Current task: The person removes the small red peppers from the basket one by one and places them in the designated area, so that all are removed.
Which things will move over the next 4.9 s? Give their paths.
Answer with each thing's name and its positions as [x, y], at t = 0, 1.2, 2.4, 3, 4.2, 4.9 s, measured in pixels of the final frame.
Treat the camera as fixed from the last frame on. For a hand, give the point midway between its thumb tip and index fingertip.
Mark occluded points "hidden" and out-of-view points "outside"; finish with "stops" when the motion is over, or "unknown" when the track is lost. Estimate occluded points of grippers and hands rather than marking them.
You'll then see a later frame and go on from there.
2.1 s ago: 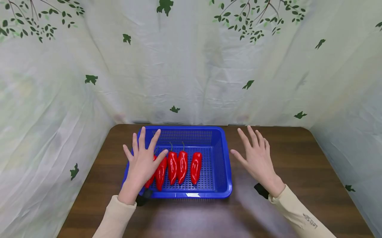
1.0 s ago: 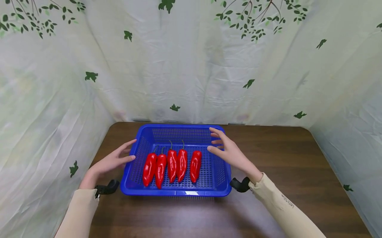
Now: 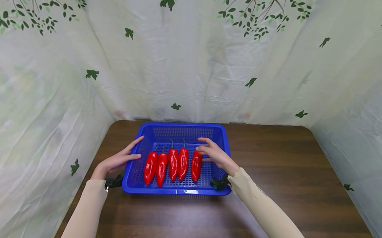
red pepper without stem: [196, 165] [194, 168] [192, 156] [202, 146] [239, 145] [242, 152]
right hand: [192, 144] [182, 158] [184, 145] [196, 136] [234, 134] [238, 141]

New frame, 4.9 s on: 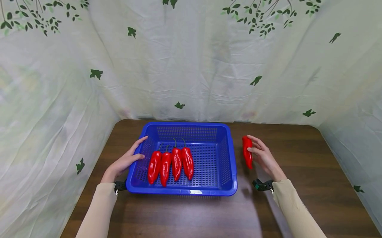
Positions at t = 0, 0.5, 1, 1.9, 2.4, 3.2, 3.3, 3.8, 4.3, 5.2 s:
red pepper without stem: [247, 152] [246, 157] stops
right hand: [242, 141] [241, 146] [238, 148] [241, 148] [242, 149] [245, 145] [245, 143] [232, 134] [212, 134] [188, 141]

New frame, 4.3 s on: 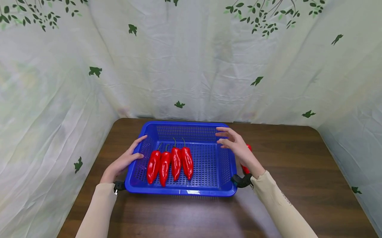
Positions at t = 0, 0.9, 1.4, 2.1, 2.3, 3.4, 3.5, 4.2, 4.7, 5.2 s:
red pepper with stem: [187, 163] [187, 163] [187, 163] [188, 163] [188, 163] [189, 154] [189, 152] [202, 148] [215, 150] [225, 149]
right hand: [213, 134] [188, 141] [182, 144] [178, 152] [178, 154] [182, 143] [183, 141] [196, 135] [209, 136] [221, 137]

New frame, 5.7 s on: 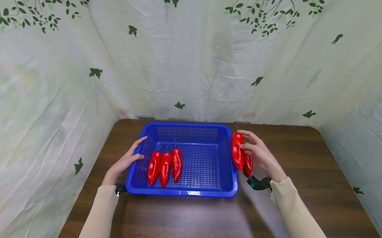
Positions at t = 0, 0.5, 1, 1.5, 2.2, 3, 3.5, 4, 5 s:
red pepper with stem: [238, 151] [248, 152] [256, 155] [259, 159] [259, 162] [257, 162] stops
right hand: [234, 138] [245, 139] [252, 141] [255, 145] [253, 149] [253, 148] [253, 148] [256, 146] [234, 135]

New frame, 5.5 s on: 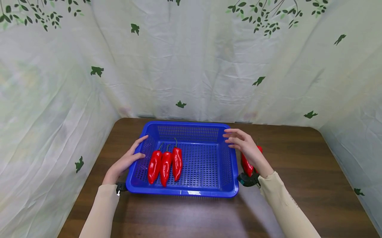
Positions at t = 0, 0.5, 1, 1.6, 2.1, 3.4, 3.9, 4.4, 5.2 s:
red pepper with stem: [177, 164] [177, 164] [177, 164] [177, 164] [177, 164] [177, 165] [178, 165] [177, 162] [183, 157]
right hand: [221, 134] [208, 136] [195, 139] [185, 143] [178, 146] [169, 154] [171, 154] [170, 151] [177, 145]

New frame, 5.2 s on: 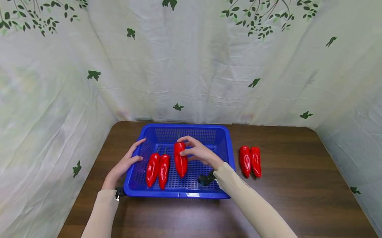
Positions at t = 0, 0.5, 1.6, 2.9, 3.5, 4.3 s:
red pepper with stem: [180, 159] [186, 157] [204, 153] [226, 152] [239, 151] [255, 154]
right hand: [174, 148] [180, 145] [196, 142] [221, 139] [235, 140] [249, 141]

